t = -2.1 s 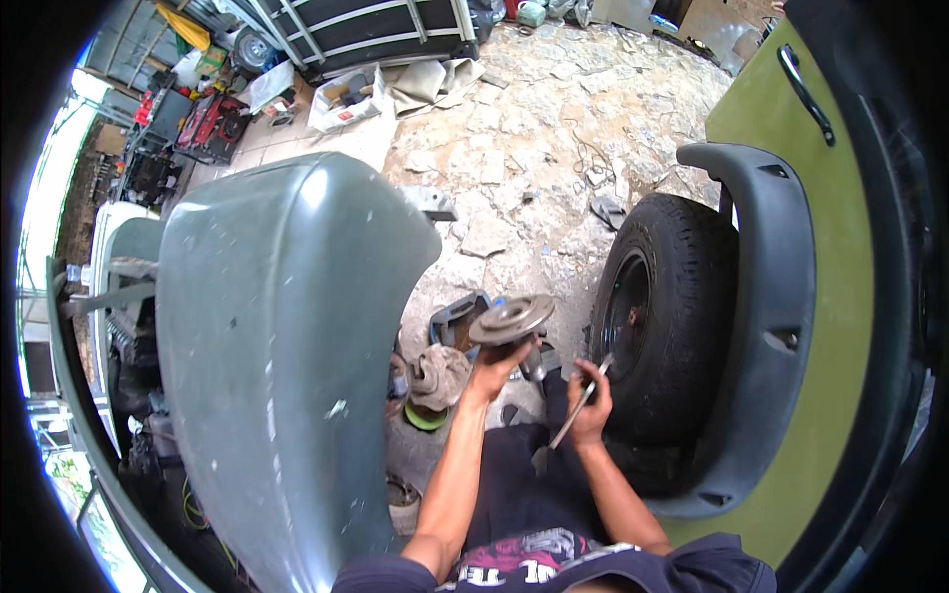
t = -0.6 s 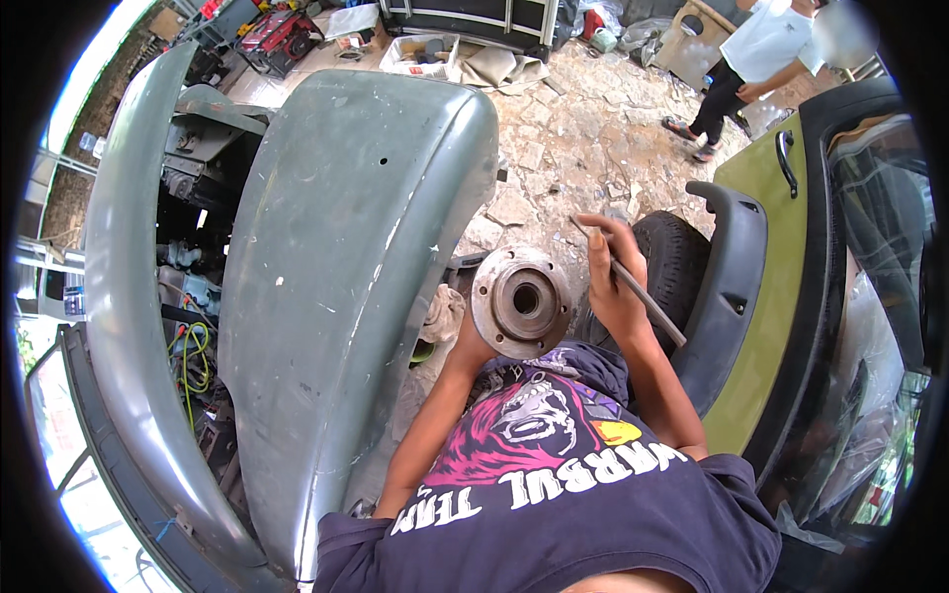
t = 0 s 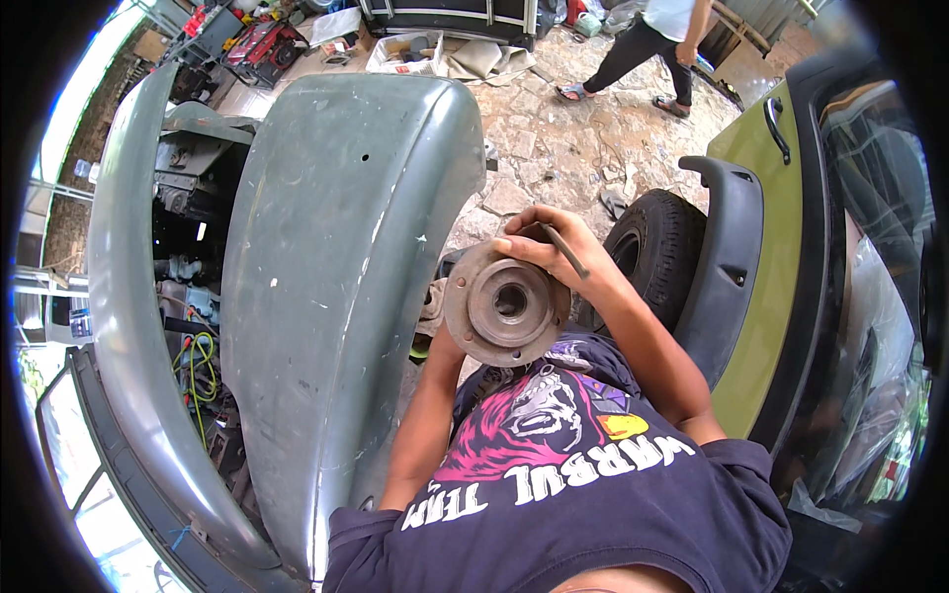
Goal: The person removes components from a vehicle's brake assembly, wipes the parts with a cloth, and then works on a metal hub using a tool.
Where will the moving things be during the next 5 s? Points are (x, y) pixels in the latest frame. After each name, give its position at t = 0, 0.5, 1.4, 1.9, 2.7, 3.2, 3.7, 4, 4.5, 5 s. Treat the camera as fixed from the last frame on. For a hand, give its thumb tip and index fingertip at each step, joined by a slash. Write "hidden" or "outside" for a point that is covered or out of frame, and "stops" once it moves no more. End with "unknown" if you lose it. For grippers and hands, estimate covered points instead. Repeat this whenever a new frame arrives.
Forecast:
flanged metal spindle hub: (507, 302) (506, 300) (463, 253) (435, 277) (432, 316) (466, 307) (491, 257) (496, 281) (521, 308) (512, 285)
thin metal scraper rod: (560, 246) (558, 230) (549, 290) (605, 247) (590, 304) (554, 290) (562, 280) (588, 279) (567, 252) (569, 226)
left hand: (500, 290)/(505, 254) (500, 299)/(499, 258) (500, 267)/(483, 231) (454, 289)/(440, 256) (455, 337)/(438, 295) (496, 318)/(457, 259) (419, 254)/(472, 236) (418, 258)/(447, 282) (441, 265)/(472, 293) (449, 295)/(478, 258)
right hand: (497, 246)/(506, 237) (494, 249)/(496, 227) (510, 258)/(511, 222) (633, 203)/(564, 207) (578, 271)/(545, 262) (510, 244)/(490, 258) (515, 233)/(516, 231) (550, 227)/(544, 219) (522, 224)/(514, 223) (525, 202)/(517, 199)

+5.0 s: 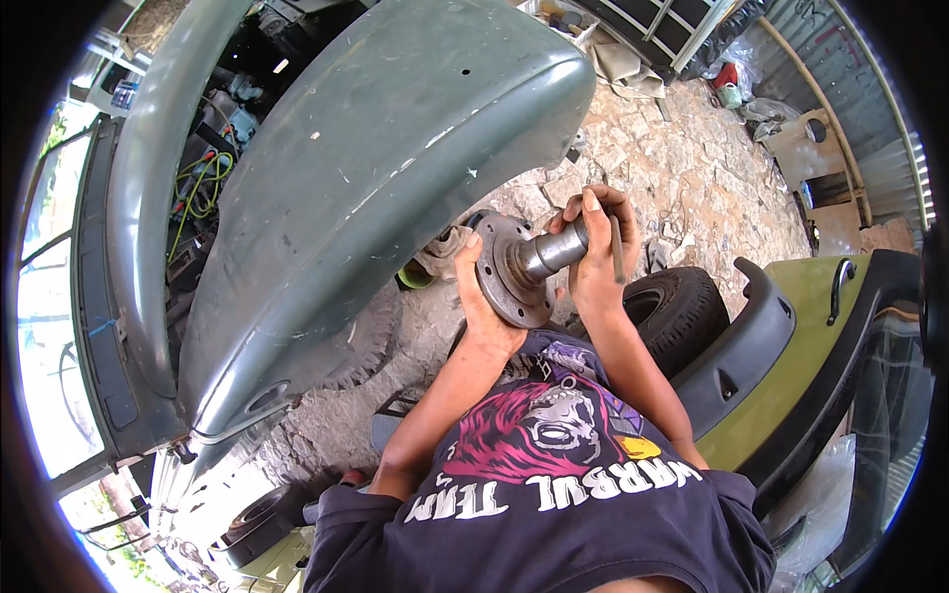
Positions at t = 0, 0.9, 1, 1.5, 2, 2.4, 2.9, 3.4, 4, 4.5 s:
flanged metal spindle hub: (531, 264) (520, 245) (527, 245) (510, 239) (503, 236) (511, 239) (508, 237) (503, 236) (489, 240) (466, 252)
thin metal scraper rod: (615, 245) (583, 250) (635, 273) (577, 303) (557, 314) (558, 308) (554, 314) (545, 330) (548, 344) (540, 358)
left hand: (469, 238)/(515, 222) (512, 275)/(463, 191) (517, 286)/(462, 192) (512, 286)/(444, 193) (509, 287)/(439, 195) (525, 292)/(456, 195) (518, 287)/(451, 195) (510, 281)/(442, 192) (478, 272)/(413, 198) (429, 277)/(398, 215)
right hand: (590, 198)/(584, 191) (576, 218)/(602, 186) (625, 243)/(625, 190) (561, 288)/(550, 259) (531, 286)/(521, 252) (535, 285)/(528, 252) (533, 280)/(520, 249) (523, 291)/(513, 255) (520, 307)/(507, 278) (506, 328)/(494, 298)

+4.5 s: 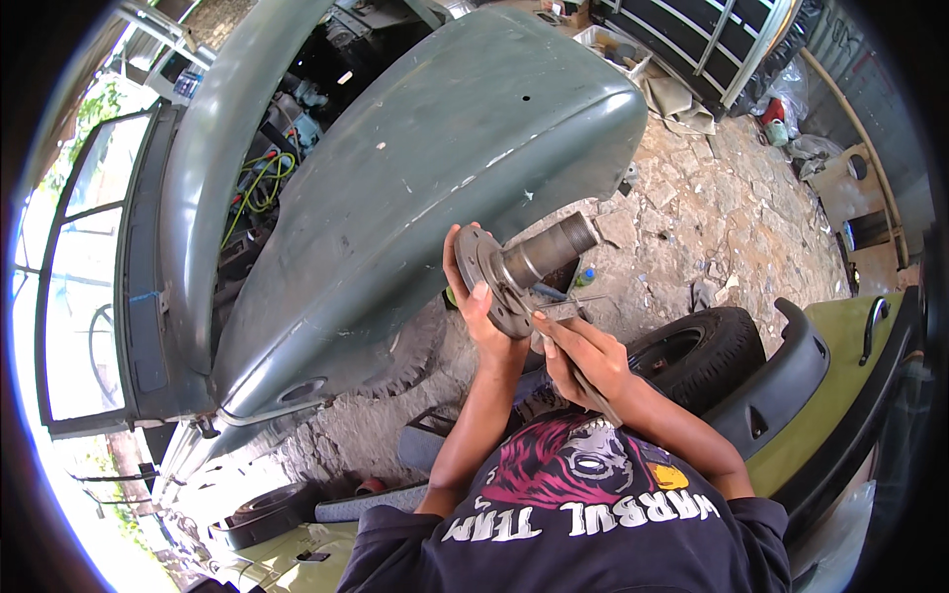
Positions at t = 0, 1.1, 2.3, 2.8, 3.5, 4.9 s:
flanged metal spindle hub: (516, 267) (467, 338) (400, 403) (392, 424) (416, 278) (409, 90)
thin metal scraper rod: (577, 374) (535, 402) (470, 348) (455, 414) (419, 205) (389, 52)
left hand: (479, 286)/(454, 227) (416, 352)/(420, 313) (384, 439)/(342, 385) (363, 467)/(343, 384) (345, 300)/(368, 271) (396, 170)/(358, 160)
right hand: (547, 342)/(539, 311) (507, 379)/(485, 368) (433, 350)/(437, 344) (426, 444)/(410, 391) (390, 236)/(428, 215) (381, 85)/(424, 61)

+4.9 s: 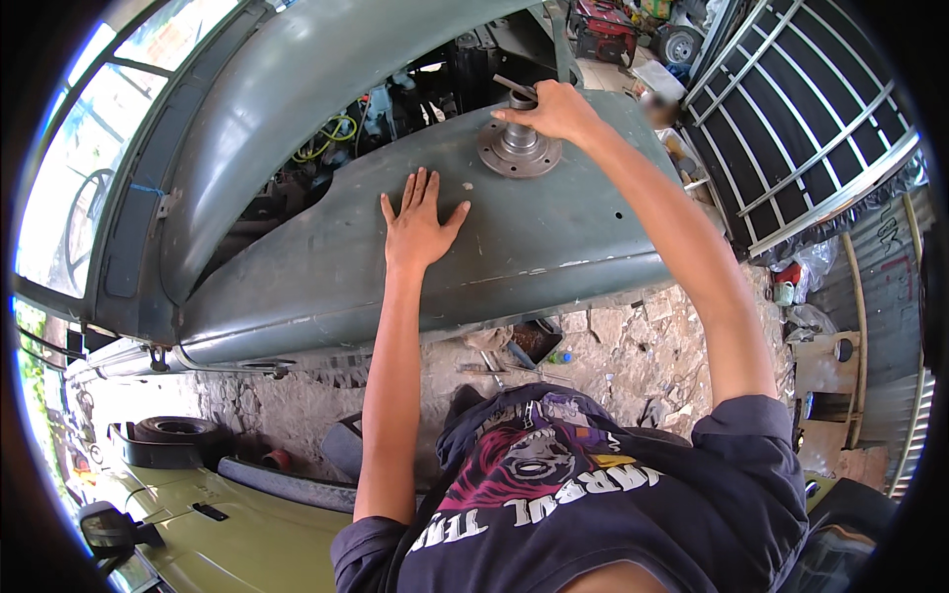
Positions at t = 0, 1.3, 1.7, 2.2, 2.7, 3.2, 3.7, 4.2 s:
thin metal scraper rod: (519, 89) (592, 258) (560, 384) (528, 458) (502, 433) (552, 358) (557, 362) (570, 350)
left hand: (464, 207)/(430, 174) (483, 239)/(475, 208) (500, 297)/(510, 272) (467, 398)/(481, 391) (477, 395)/(486, 387) (499, 350)/(509, 342) (530, 348)/(536, 343) (529, 344)/(537, 342)
right hand: (496, 119)/(543, 116) (596, 272)/(595, 247) (566, 362)/(577, 353) (553, 472)/(532, 444) (513, 433)/(502, 421) (558, 370)/(552, 361) (550, 361)/(558, 351) (566, 359)/(569, 353)

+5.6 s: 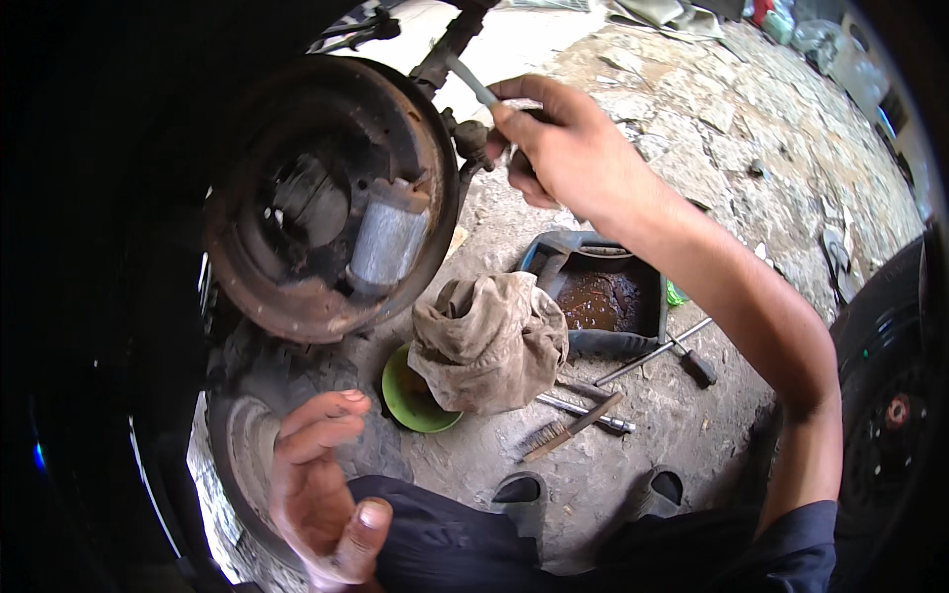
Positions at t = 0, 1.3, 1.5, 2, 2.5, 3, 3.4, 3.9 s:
thin metal scraper rod: (474, 86) (432, 153) (439, 197) (447, 240) (441, 198) (438, 192) (430, 152) (430, 148)
left hand: (373, 512)/(331, 410) (412, 221)/(371, 137) (404, 213)/(368, 139) stops
right hand: (488, 114)/(480, 109) (463, 215)/(440, 154) (472, 266)/(449, 193) (475, 283)/(449, 224) (473, 262)/(448, 186) (480, 280)/(457, 192) (464, 233)/(443, 155) (469, 232)/(445, 148)

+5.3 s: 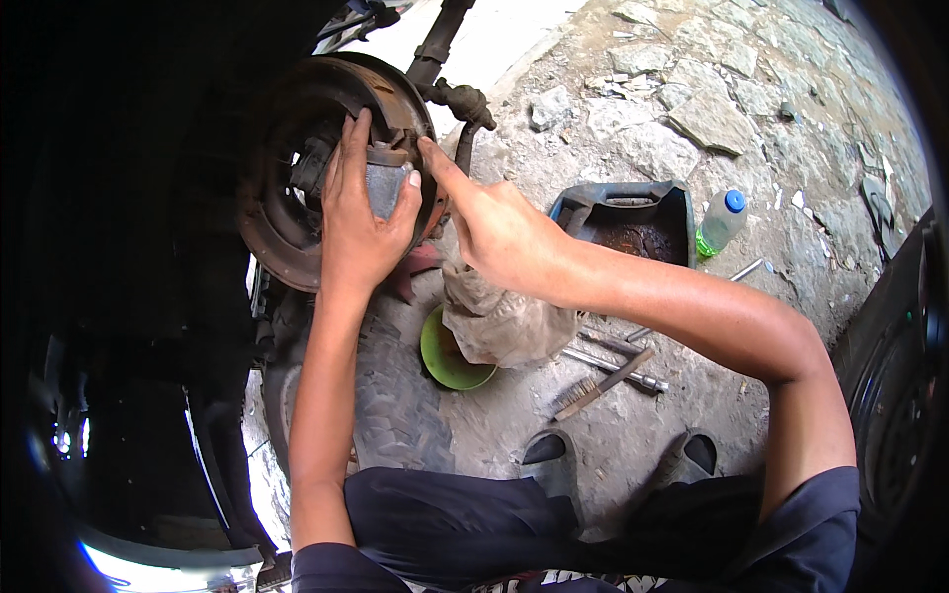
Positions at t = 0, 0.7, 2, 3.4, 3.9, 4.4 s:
thin metal scraper rod: (421, 145) (429, 141) (431, 165) (446, 190) (434, 156) (421, 145)
left hand: (407, 172)/(366, 107) (410, 169)/(369, 107) (376, 176)/(366, 116) (380, 178)/(365, 113) (373, 185)/(364, 116) (385, 180)/(369, 111)
right hand: (468, 220)/(438, 140) (467, 217)/(443, 139) (474, 221)/(442, 153) (454, 213)/(465, 203) (449, 168)/(461, 165) (435, 154)/(449, 160)

